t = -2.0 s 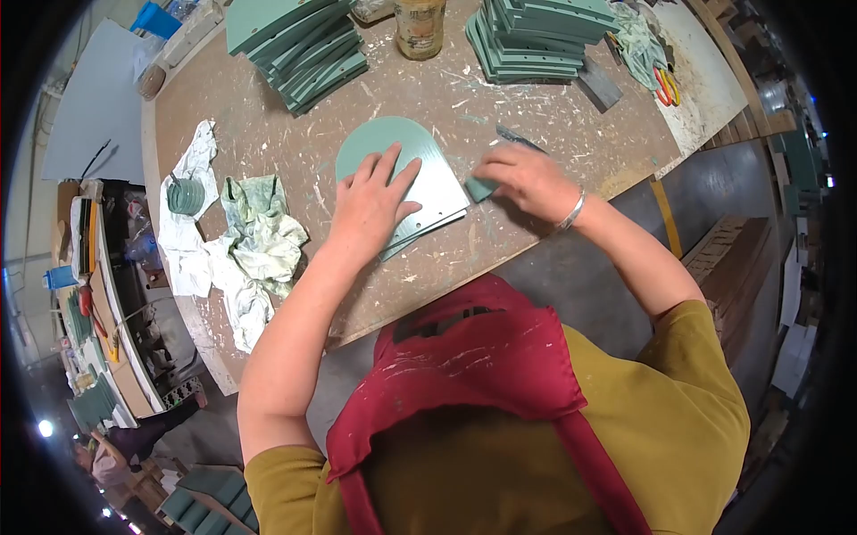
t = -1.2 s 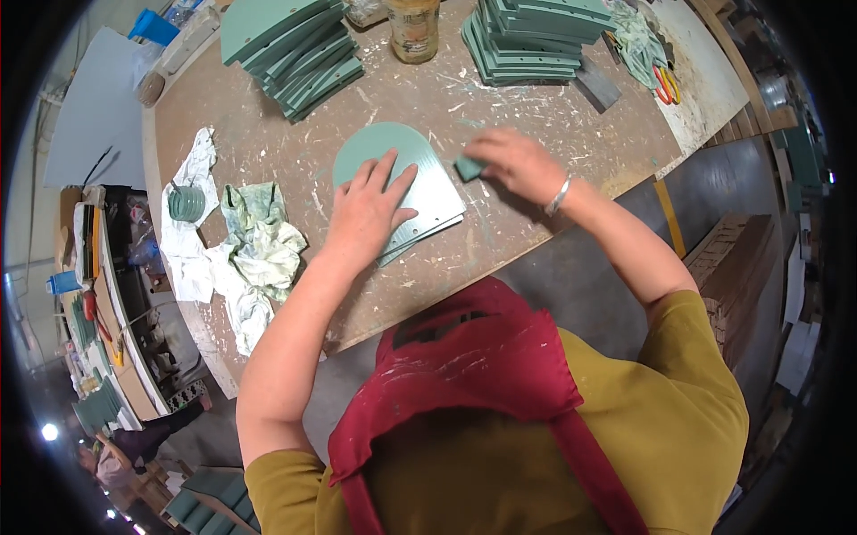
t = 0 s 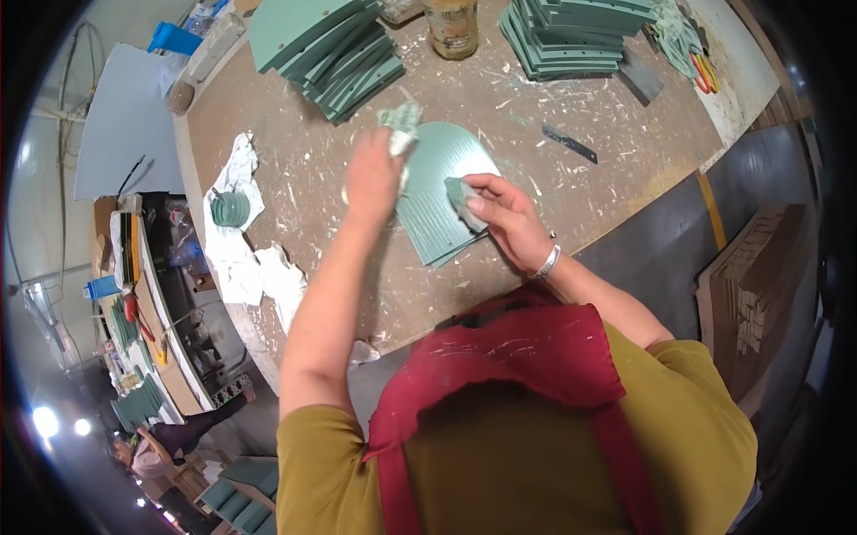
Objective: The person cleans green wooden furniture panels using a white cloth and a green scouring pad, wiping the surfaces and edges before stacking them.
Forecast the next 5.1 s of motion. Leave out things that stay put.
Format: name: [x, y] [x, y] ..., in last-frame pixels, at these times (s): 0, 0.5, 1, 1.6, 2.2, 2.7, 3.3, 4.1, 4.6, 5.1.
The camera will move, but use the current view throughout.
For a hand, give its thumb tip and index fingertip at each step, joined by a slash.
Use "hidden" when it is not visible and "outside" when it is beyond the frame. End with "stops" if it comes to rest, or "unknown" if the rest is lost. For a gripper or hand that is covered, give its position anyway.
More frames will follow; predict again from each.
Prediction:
green scouring pad: [463, 202] [415, 246] [411, 243] [409, 244] [463, 256] [503, 233] [538, 155] [450, 126] stops
green-stained white cloth: [394, 140] [422, 115] [501, 132] [373, 144] [401, 194] [405, 189] [401, 192] [428, 254] [380, 214] [379, 191]
left hand: [410, 149]/[392, 136] [422, 118]/[414, 95] [501, 152]/[509, 142] [375, 128]/[362, 119] [426, 184]/[413, 169] [429, 184]/[420, 168] [420, 180]/[408, 162] [462, 271]/[487, 241] [379, 216]/[388, 177] [386, 193]/[401, 162]
right hand: [474, 204]/[460, 185] [420, 267]/[407, 236] [411, 260]/[403, 231] [410, 261]/[400, 231] [464, 272]/[467, 243] [498, 245]/[508, 223] [533, 159]/[537, 148] [445, 116]/[446, 120] [450, 120]/[447, 124] [445, 126]/[445, 131]

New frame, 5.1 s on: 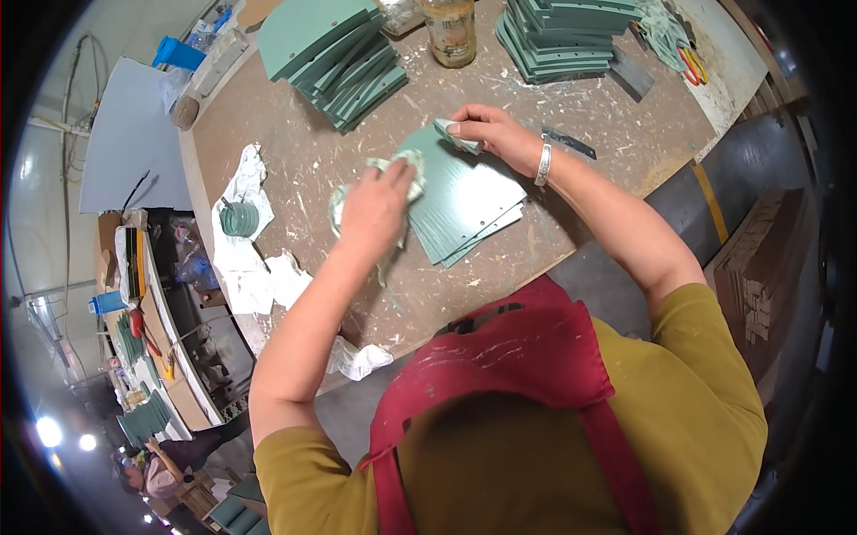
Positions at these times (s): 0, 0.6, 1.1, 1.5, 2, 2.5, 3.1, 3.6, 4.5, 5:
green scouring pad: [457, 135] [498, 129] [501, 155] [505, 134] [516, 158] [414, 143] [415, 254] [414, 228] [430, 121] [453, 118]
green-stained white cloth: [388, 194] [360, 202] [334, 244] stops
green arched wooden panel: [458, 191] [458, 191] [393, 194] [429, 198] [449, 197] [433, 215] [453, 188] stops
left hand: [394, 198]/[408, 166] [364, 205]/[342, 174] [360, 224]/[356, 224] [484, 242]/[466, 218] [427, 239]/[403, 244] [488, 249]/[479, 199] [525, 229]/[511, 189] [527, 231]/[516, 191] [526, 232]/[514, 191] [479, 214]/[457, 168]
right hand: [450, 130]/[449, 135] [499, 117]/[490, 119] [510, 147]/[498, 147] [518, 124]/[501, 123] [529, 147]/[517, 149] [412, 160]/[412, 137] [427, 252]/[409, 253] [425, 223]/[410, 228] [438, 120]/[439, 111] [458, 120]/[458, 108]

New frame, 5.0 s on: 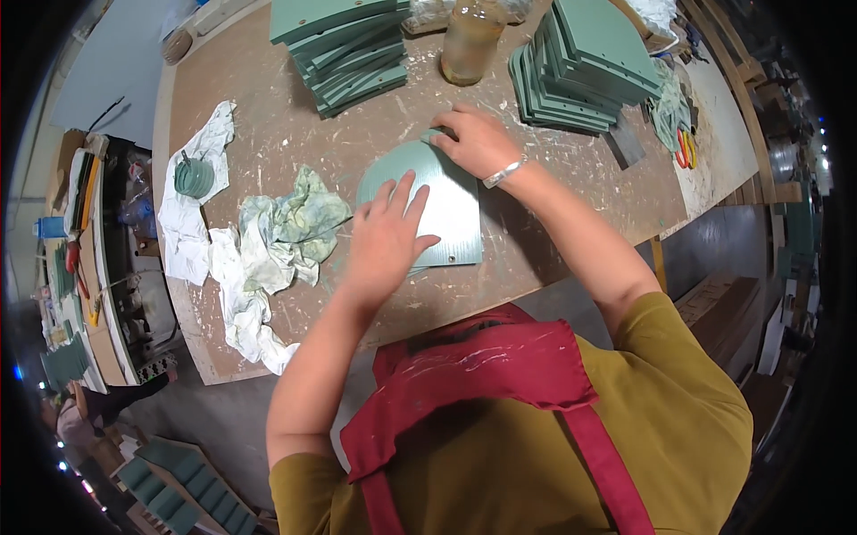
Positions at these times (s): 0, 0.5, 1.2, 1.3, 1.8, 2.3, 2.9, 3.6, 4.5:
green scouring pad: [437, 135] [488, 181] [484, 255] [479, 291] [396, 270] [479, 265] [406, 250] [463, 139] [442, 141]
green-stained white cloth: [291, 231] [291, 231] [291, 231] [291, 231] [291, 231] [291, 231] [318, 210] [306, 171] [306, 171]
left hand: [435, 237]/[426, 186] [425, 239]/[418, 187] [427, 233]/[438, 188] [422, 231]/[437, 187] [415, 225]/[441, 184] [413, 227]/[439, 185] [322, 205]/[313, 176] [412, 213]/[422, 172] [424, 226]/[435, 185]
right hand: [441, 138]/[444, 126] [492, 197]/[493, 177] [488, 266]/[490, 236] [486, 299]/[487, 270] [399, 285]/[404, 272] [479, 280]/[490, 267] [398, 263]/[403, 234] [465, 149]/[466, 131] [442, 148]/[443, 134]

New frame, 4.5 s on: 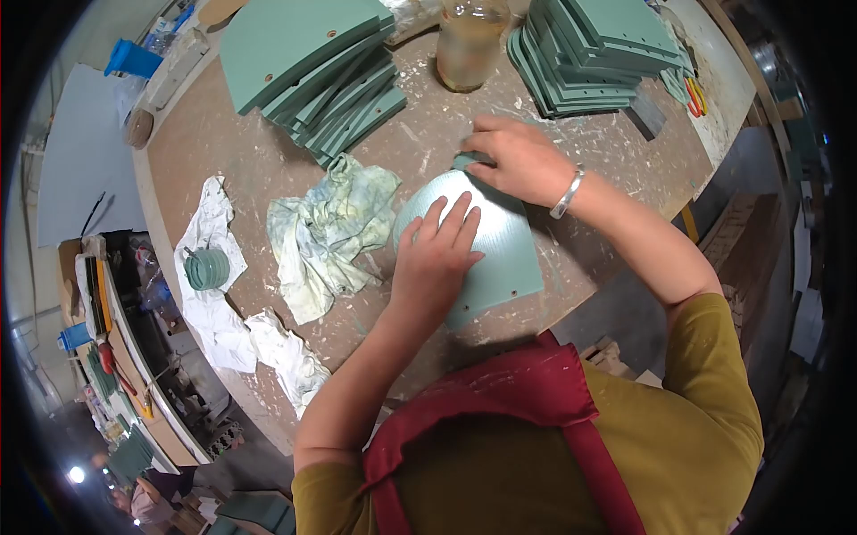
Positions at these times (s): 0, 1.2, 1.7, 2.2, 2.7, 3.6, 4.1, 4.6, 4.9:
green scouring pad: [469, 160] [452, 315] [478, 171] [475, 161] [475, 157] [444, 171] [506, 148] [532, 112] [494, 149]
green-stained white cloth: [329, 234] [422, 160] [445, 309] [537, 329] [537, 346] [519, 439] stops
green arched wooden panel: [469, 243] [467, 243] [467, 243] [467, 243] [467, 243] [471, 244] [444, 220] [504, 245] [511, 274]
left hand: [473, 257]/[475, 213] [390, 152]/[371, 144] [411, 304]/[395, 283] [477, 320]/[507, 290] [458, 349]/[468, 312] [454, 232]/[395, 201] [384, 200]/[372, 190] [404, 208]/[380, 192] [415, 230]/[388, 211]
right hand: [471, 169]/[467, 152] [457, 322]/[445, 297] [491, 151]/[471, 148] [483, 143]/[469, 149] [484, 143]/[469, 146] [455, 170]/[442, 155] [514, 139]/[492, 131] [537, 138]/[528, 91] [497, 172]/[490, 133]

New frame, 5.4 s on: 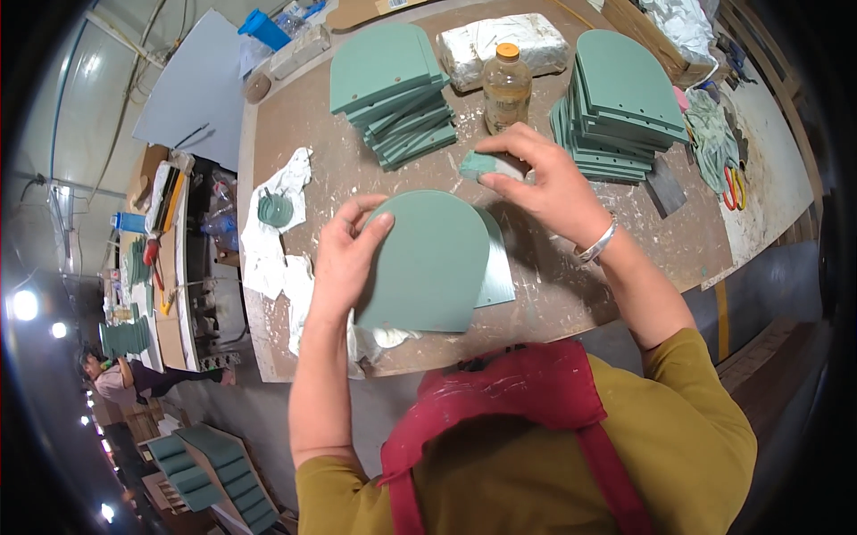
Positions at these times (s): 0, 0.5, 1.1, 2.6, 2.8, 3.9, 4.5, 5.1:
green scouring pad: [487, 167] [483, 217] [512, 226] [534, 225] [538, 226] [538, 245] [513, 234] [528, 215]
green-stained white cloth: [375, 341] [375, 341] [375, 341] [375, 341] [375, 341] [375, 341] [376, 284] [346, 297]
green arched wooden panel: [420, 262] [420, 271] [399, 271] [331, 251] [333, 237] [376, 58] [383, 77] [383, 77]
green arched wooden panel: [493, 261] [493, 261] [493, 261] [493, 261] [493, 261] [493, 261] [493, 261] [444, 268]
left hand: [387, 218]/[385, 203] [418, 201]/[420, 198] [398, 202]/[402, 201] [354, 170]/[371, 174] [345, 157]/[366, 162] [314, 30]/[325, 40] [386, 293]/[389, 262] [518, 303]/[505, 263]
right hand: [489, 181]/[485, 152] [507, 223]/[481, 193] [531, 236]/[505, 210] [543, 230]/[531, 205] [545, 229]/[532, 206] [545, 249]/[535, 230] [523, 230]/[509, 218] [531, 218]/[524, 198]

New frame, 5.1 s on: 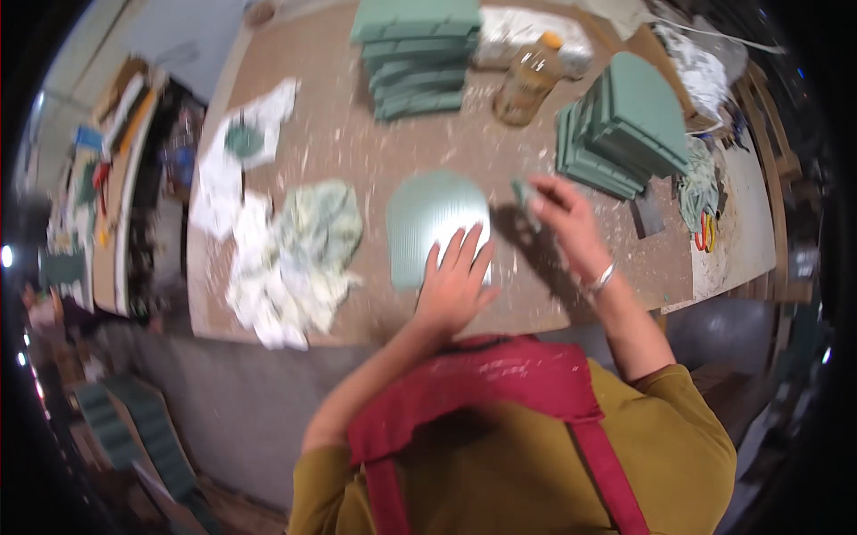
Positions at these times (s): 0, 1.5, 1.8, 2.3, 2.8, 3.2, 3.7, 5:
green scouring pad: [526, 201] [387, 192] [394, 188] [429, 171] [492, 177] [495, 193] [505, 224] [511, 279]
left hand: [490, 288]/[486, 244] [511, 265]/[496, 223] [502, 254]/[492, 211] [501, 254]/[491, 214] [495, 250]/[485, 209] [460, 257]/[457, 211] [442, 252]/[461, 212] [434, 242]/[461, 209]
right hand: [531, 204]/[525, 183] [408, 212]/[390, 208] [415, 196]/[401, 191] [434, 178]/[429, 166] [487, 173]/[494, 167] [493, 197]/[502, 190] [508, 237]/[517, 227] [503, 289]/[518, 278]

